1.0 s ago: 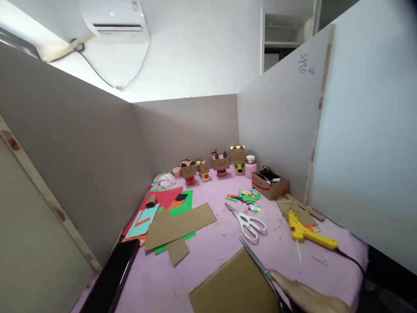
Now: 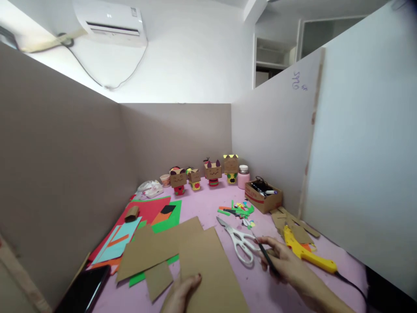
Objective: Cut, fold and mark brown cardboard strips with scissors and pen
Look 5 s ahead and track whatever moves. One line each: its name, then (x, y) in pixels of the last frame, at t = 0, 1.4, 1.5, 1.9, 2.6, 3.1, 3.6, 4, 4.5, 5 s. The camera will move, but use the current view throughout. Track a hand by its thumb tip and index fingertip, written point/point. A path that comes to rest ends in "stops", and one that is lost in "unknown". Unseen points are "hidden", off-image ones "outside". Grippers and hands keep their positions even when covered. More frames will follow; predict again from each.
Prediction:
wide brown cardboard rectangle: (208, 274) (212, 280) (213, 280) (201, 243) (181, 251) (182, 249) (176, 250) (184, 254) (166, 253) (174, 253)
white-handled scissors: (240, 240) (240, 240) (240, 240) (240, 240) (240, 240) (240, 240) (235, 241) (237, 243) (221, 251) (232, 245)
left hand: (203, 272)/(200, 262) (199, 259)/(197, 245) (198, 260)/(199, 246) (190, 255)/(194, 254) (189, 257)/(179, 248) (192, 258)/(184, 248) (180, 255)/(173, 247) (181, 257)/(174, 247) (168, 253)/(162, 246) (174, 260)/(165, 248)
right hand: (255, 254)/(252, 245) (239, 208)/(238, 200) (227, 226)/(226, 219) (235, 231)/(236, 223) (223, 243)/(221, 243) (215, 260)/(215, 269) (244, 250)/(242, 248) (246, 252)/(241, 241) (224, 270)/(219, 253) (235, 262)/(231, 247)

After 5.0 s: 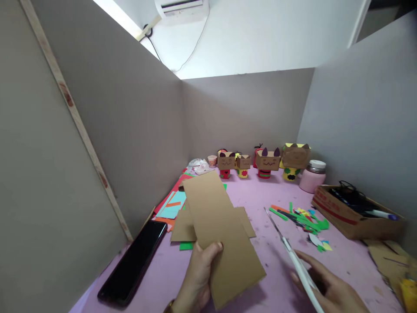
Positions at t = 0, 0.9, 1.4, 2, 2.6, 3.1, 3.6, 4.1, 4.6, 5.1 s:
wide brown cardboard rectangle: (220, 235) (231, 219) (246, 182) (250, 173) (253, 172) (245, 158) stops
white-handled scissors: (293, 256) (307, 263) stops
left hand: (221, 243)/(210, 224) (236, 229)/(230, 223) (238, 192)/(234, 189) (239, 177)/(240, 177) (235, 172)/(232, 170) (229, 159)/(227, 158) (231, 158)/(230, 157) stops
right hand: (295, 278)/(287, 256) (278, 239)/(267, 241) (279, 176)/(277, 178) (277, 169)/(275, 169) (279, 168)/(277, 169) (273, 177)/(272, 178) (270, 179)/(268, 181) stops

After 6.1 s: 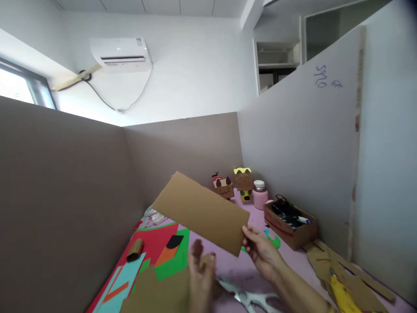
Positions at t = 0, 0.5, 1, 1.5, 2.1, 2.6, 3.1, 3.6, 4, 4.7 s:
wide brown cardboard rectangle: (202, 211) (187, 260) (200, 275) (196, 274) (138, 280) (142, 276) (156, 270) (171, 267) (179, 268) (180, 267)
creased brown cardboard rectangle: (160, 294) (160, 294) (160, 294) (160, 294) (160, 294) (160, 294) (185, 272) (213, 247) (214, 250) (214, 241)
white-handled scissors: (249, 298) (249, 298) (249, 298) (249, 298) outside outside stops
left hand: (206, 247)/(196, 239) (219, 306)/(214, 293) outside/(226, 311) outside/(211, 295) (174, 296)/(168, 286) (177, 299)/(176, 290) (183, 302)/(183, 291) (188, 307)/(184, 280) (197, 311)/(192, 281) (195, 312)/(190, 279)

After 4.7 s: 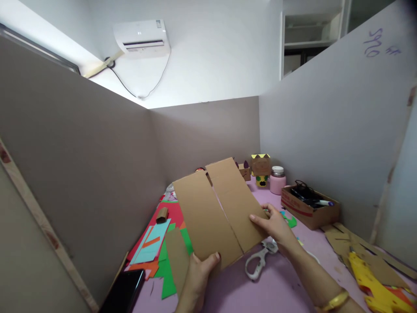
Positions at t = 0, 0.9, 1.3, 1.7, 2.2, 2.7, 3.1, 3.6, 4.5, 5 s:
wide brown cardboard rectangle: (205, 222) (201, 220) (202, 225) (198, 220) (202, 222) (201, 221) (200, 221) (201, 222) (193, 220) (186, 223)
creased brown cardboard rectangle: (237, 203) (236, 201) (225, 210) (231, 205) (233, 205) (231, 203) (231, 203) (231, 204) (236, 201) (226, 254)
left hand: (220, 251)/(213, 232) (214, 248)/(205, 229) (219, 252)/(214, 231) (212, 248)/(203, 229) (213, 249)/(205, 230) (212, 250)/(203, 231) (213, 250)/(202, 230) (215, 250)/(202, 230) (206, 246)/(195, 229) (202, 244)/(192, 229)
right hand: (251, 215)/(258, 210) (249, 222)/(257, 208) (242, 230)/(247, 211) (248, 226)/(252, 208) (247, 226)/(251, 207) (252, 232)/(249, 206) (250, 232)/(249, 207) (249, 232)/(249, 207) (248, 226)/(250, 204) (272, 245)/(265, 240)

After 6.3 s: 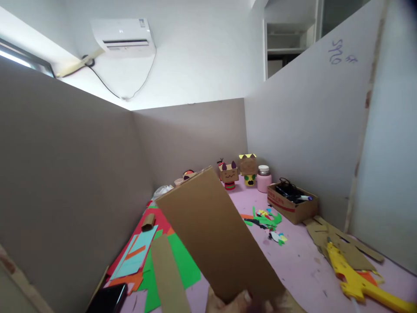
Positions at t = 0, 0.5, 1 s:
wide brown cardboard rectangle: hidden (249, 248) (210, 236)

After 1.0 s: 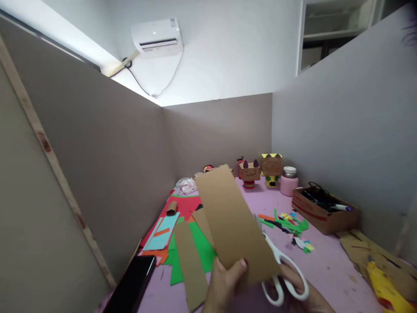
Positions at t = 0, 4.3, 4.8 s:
wide brown cardboard rectangle: (233, 226) (209, 221) (254, 266)
white-handled scissors: (280, 265) hidden (289, 264)
left hand: (246, 260)/(242, 237) (213, 238)/(208, 230) (252, 299)/(253, 284)

